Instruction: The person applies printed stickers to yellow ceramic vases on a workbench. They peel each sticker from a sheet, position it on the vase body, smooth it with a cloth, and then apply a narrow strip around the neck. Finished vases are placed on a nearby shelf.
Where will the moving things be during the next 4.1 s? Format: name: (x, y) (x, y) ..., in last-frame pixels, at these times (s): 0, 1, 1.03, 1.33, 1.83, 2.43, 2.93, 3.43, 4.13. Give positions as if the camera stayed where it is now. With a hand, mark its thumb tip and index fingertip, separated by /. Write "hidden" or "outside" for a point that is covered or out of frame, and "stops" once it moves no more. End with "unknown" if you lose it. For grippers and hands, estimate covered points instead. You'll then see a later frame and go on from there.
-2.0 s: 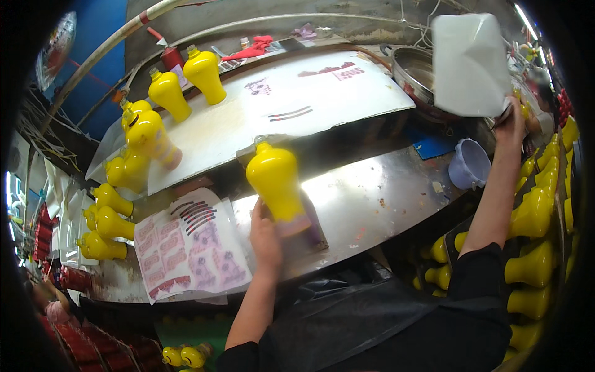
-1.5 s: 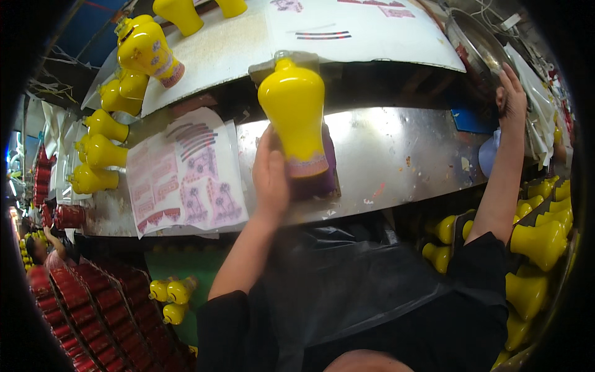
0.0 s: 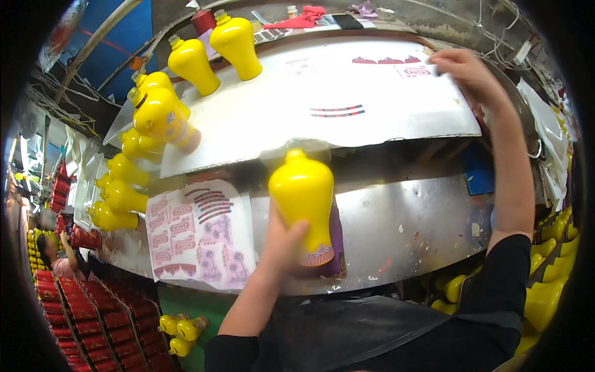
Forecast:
purple flower sticker: (299, 66) (303, 68) (303, 67) (302, 69) (284, 96) (275, 263) (295, 311) (305, 302) (302, 233)
flat brown scraper: hidden (343, 90) (342, 90) (343, 92) (341, 101) (367, 272) (373, 295) (364, 301) (358, 234)
left hand: (305, 223)/(287, 187) (320, 225)/(296, 189) (320, 225)/(296, 189) (320, 225)/(297, 189) (296, 215)/(267, 184) (277, 225)/(279, 197) (292, 271)/(286, 227) (304, 269)/(302, 240) (282, 237)/(276, 220)
right hand: (434, 62)/(428, 62) (323, 75)/(322, 71) (323, 74)/(321, 70) (321, 74)/(322, 72) (295, 85)/(299, 93) (302, 224)/(290, 185) (307, 253)/(315, 236) (326, 261)/(323, 252) (316, 198)/(315, 193)

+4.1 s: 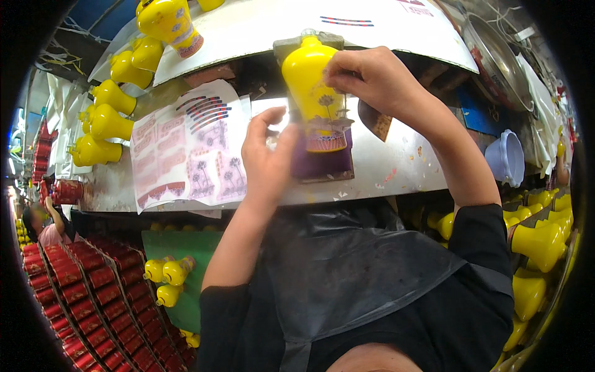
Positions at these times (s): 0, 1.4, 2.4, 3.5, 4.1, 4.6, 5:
purple flower sticker: (324, 102) (320, 94) stops
flat brown scraper: (375, 120) (361, 109) (365, 162) (362, 164) (362, 163) (373, 146) (363, 122)
left hand: (290, 126)/(283, 112) (320, 105)/(278, 61) (310, 114)/(282, 88) (307, 116)/(307, 72) (311, 116)/(310, 69) (320, 112)/(275, 63) (331, 110)/(285, 64)
right hand: (332, 81)/(331, 76) (327, 65)/(320, 55) (333, 110)/(333, 89) (331, 114)/(338, 83) (331, 114)/(338, 83) (349, 91)/(350, 72) (328, 83)/(342, 45)

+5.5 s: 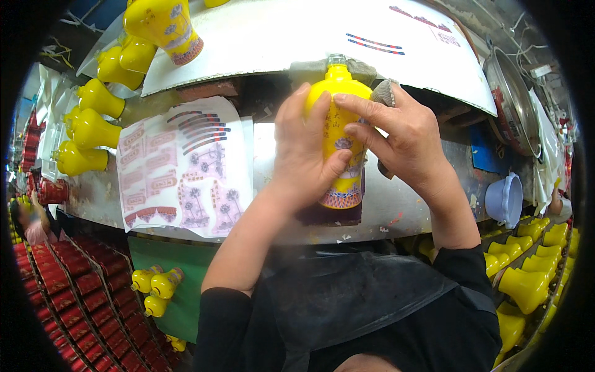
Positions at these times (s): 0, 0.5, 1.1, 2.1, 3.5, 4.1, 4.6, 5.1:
purple flower sticker: (342, 136) (343, 135) (345, 136) (348, 135) (342, 133) (341, 131) (333, 129) (329, 128)
flat brown scraper: (385, 168) (390, 169) (387, 166) (413, 134) (361, 183) (381, 191) (370, 198) (366, 197)
left hand: (350, 152)/(323, 95) (350, 154)/(314, 92) (350, 151)/(328, 95) (350, 154)/(307, 93) (317, 149)/(294, 107) (315, 149)/(295, 106) (317, 154)/(295, 106) (332, 157)/(285, 107)
right hand: (356, 124)/(343, 98) (358, 118)/(354, 87) (356, 125)/(342, 98) (402, 61)/(382, 67) (369, 193)/(364, 176) (359, 150)/(347, 136) (351, 151)/(341, 128) (350, 150)/(339, 126)

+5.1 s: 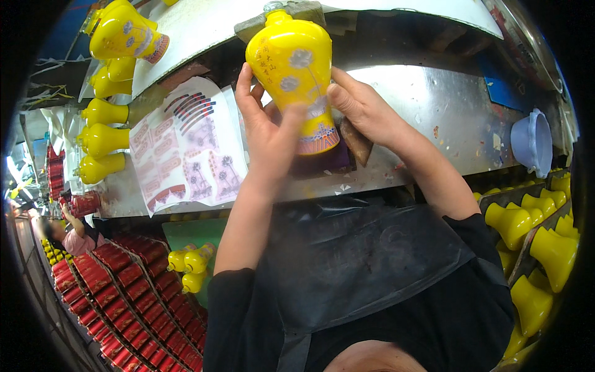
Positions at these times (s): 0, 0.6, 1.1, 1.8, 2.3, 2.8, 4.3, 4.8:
purple flower sticker: (295, 75) (293, 78) (300, 74) (300, 78) (296, 78) (287, 79) (308, 73) (313, 73)
flat brown scraper: (356, 141) (356, 143) (342, 128) (344, 52) (305, 82) (326, 76) (367, 143) (359, 147)
left hand: (300, 104)/(245, 68) (312, 106)/(242, 65) (318, 105)/(277, 48) (314, 106)/(260, 51) (276, 100)/(257, 67) (275, 73)/(257, 48) (287, 109)/(255, 75) (283, 105)/(269, 78)
right hand: (319, 93)/(314, 72) (322, 94)/(316, 72) (312, 81)/(329, 32) (351, 34)/(337, 29) (343, 88)/(327, 84) (343, 93)/(343, 78) (324, 101)/(329, 63) (322, 107)/(327, 67)

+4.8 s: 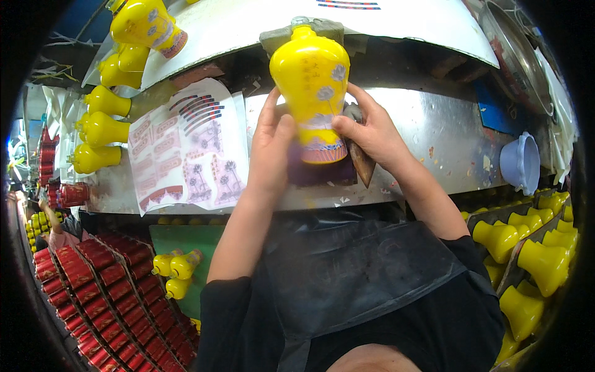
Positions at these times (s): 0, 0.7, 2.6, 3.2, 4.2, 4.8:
purple flower sticker: (325, 88) (336, 87) (332, 93) (324, 94) (320, 93) (312, 94)
flat brown scraper: (362, 162) (351, 109) (333, 33) (339, 20) (311, 150) (333, 125)
left hand: (296, 115)/(282, 89) (318, 149)/(287, 96) (323, 66)/(282, 35) (292, 46)/(292, 36) (294, 41)/(308, 43) (291, 68)/(285, 43)
right hand: (331, 121)/(337, 85) (367, 125)/(366, 114) (339, 31)/(331, 12) (337, 25)/(332, 7) (338, 129)/(322, 121) (361, 130)/(354, 125)

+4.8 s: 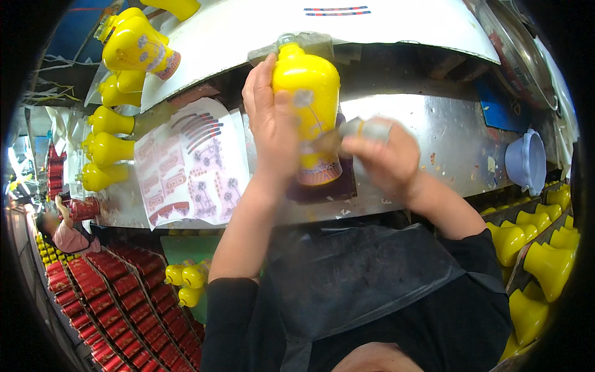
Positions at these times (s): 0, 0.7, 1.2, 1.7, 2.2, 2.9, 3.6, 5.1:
purple flower sticker: (303, 112) (294, 112) (314, 107) (319, 108) (318, 107) (313, 109) (314, 110) (306, 111)
flat brown scraper: (327, 142) (342, 97) (331, 84) (346, 61) (328, 98) (307, 144) (299, 58) (341, 108)
left hand: (279, 88)/(273, 61) (324, 133)/(253, 96) (330, 137)/(253, 94) (313, 88)/(277, 58) (277, 62)/(285, 53) (273, 67)/(284, 58) (272, 73)/(276, 58) (294, 105)/(252, 80)
right hand: (357, 144)/(347, 142) (349, 100)/(353, 85) (344, 97)/(337, 77) (350, 82)/(349, 66) (310, 184)/(293, 175) (330, 143)/(315, 137) (296, 46)/(292, 35) (356, 124)/(361, 112)

